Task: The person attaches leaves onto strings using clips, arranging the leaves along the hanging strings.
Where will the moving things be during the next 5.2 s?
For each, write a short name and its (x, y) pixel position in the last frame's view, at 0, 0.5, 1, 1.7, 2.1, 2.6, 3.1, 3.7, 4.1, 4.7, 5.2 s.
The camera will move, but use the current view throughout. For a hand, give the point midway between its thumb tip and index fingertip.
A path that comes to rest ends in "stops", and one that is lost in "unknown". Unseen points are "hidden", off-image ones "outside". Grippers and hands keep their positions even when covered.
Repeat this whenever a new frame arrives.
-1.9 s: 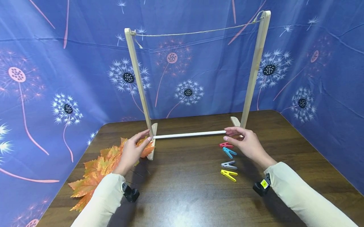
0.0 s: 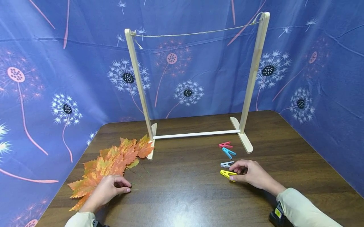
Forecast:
yellow clothespin: (227, 175) (227, 174) (228, 170) (227, 154) (223, 142) (216, 127) (207, 108) (192, 82) (178, 61) (163, 34) (157, 28)
orange maple leaf: (84, 189) (85, 189) (88, 187) (108, 183) (116, 176) (132, 155) (144, 136) (146, 115) (141, 101) (146, 84) (147, 74)
left hand: (133, 191) (132, 193) (132, 188) (138, 170) (140, 156) (149, 132) (157, 111) (160, 93) (161, 78) (160, 60) (160, 50)
right hand: (234, 176) (233, 180) (234, 176) (232, 156) (230, 144) (223, 127) (212, 107) (198, 79) (184, 57) (166, 29) (160, 22)

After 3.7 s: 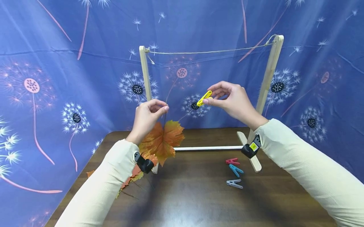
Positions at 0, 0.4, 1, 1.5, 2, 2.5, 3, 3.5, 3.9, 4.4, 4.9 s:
yellow clothespin: (204, 98) (191, 77) (177, 51) (171, 45) (172, 49) (171, 49) (171, 51) (171, 56) (172, 60) stops
orange maple leaf: (163, 139) (162, 127) (166, 109) (168, 99) (168, 97) (168, 95) (165, 92) (164, 97) (173, 143) stops
left hand: (171, 107) (172, 93) (172, 75) (172, 65) (172, 63) (172, 63) (172, 64) (172, 68) (172, 72) (180, 87) (200, 126)
right hand: (210, 95) (197, 73) (180, 46) (175, 39) (175, 42) (175, 42) (176, 45) (174, 50) (175, 55) stops

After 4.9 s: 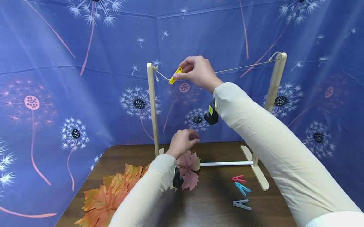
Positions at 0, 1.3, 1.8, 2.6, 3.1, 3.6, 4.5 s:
yellow clothespin: (175, 76) (175, 76) (176, 75) (174, 69) (179, 59) (177, 62) (172, 64)
orange maple leaf: (187, 169) (181, 163) (184, 161) (188, 140) (180, 120) (176, 116) (175, 113)
left hand: (203, 141) (203, 174) (207, 168) (196, 122) (182, 95) (178, 90) (176, 87)
right hand: (179, 72) (179, 72) (180, 72) (178, 66) (184, 54) (183, 57) (177, 58)

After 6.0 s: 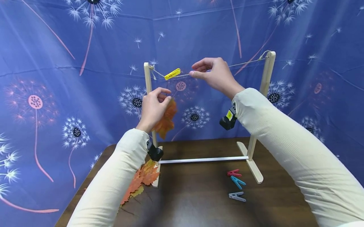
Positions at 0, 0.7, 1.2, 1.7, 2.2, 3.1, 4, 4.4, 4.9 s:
gray clothespin: (237, 196) (237, 196) (237, 196) (237, 196) (237, 196) (237, 196) (237, 196) (236, 194) (239, 188)
left hand: (174, 94) (168, 114) (160, 135) (146, 160) (138, 188) (138, 213) (138, 215) (138, 213) (143, 203)
right hand: (195, 69) (213, 92) (225, 111) (235, 134) (244, 159) (247, 189) (244, 198) (244, 198) (245, 190)

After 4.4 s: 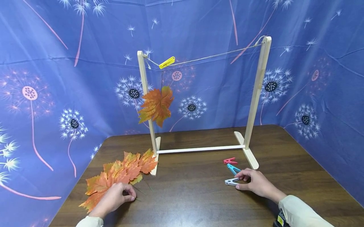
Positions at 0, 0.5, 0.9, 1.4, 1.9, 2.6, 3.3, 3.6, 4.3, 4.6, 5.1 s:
gray clothespin: (231, 182) (235, 176) (232, 165) (229, 154) (224, 135) (216, 116) (206, 90) (203, 80) (194, 58) (191, 56) (191, 57)
orange maple leaf: (100, 189) (102, 187) (115, 192) (129, 187) (150, 172) (167, 150) (178, 132) (180, 127) (183, 116) (185, 112) (187, 106)
left hand: (137, 202) (141, 192) (147, 181) (154, 163) (169, 147) (185, 122) (190, 101) (189, 93) (189, 80) (190, 76) (191, 72)
right hand: (240, 186) (241, 178) (239, 166) (235, 153) (230, 133) (222, 113) (212, 87) (209, 77) (201, 54) (198, 51) (198, 52)

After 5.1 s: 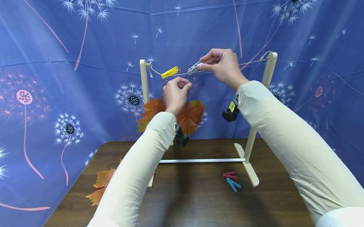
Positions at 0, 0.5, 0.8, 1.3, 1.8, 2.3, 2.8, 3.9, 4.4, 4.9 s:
gray clothespin: (195, 67) (192, 69) (192, 69) (191, 69) (192, 73) (193, 75) (192, 82) stops
orange maple leaf: (188, 117) (189, 115) (188, 115) (188, 113) (185, 115) (189, 121) (193, 162) stops
right hand: (202, 62) (200, 63) (200, 63) (199, 63) (198, 66) (199, 69) (201, 69) (201, 86) (199, 85) (197, 88)

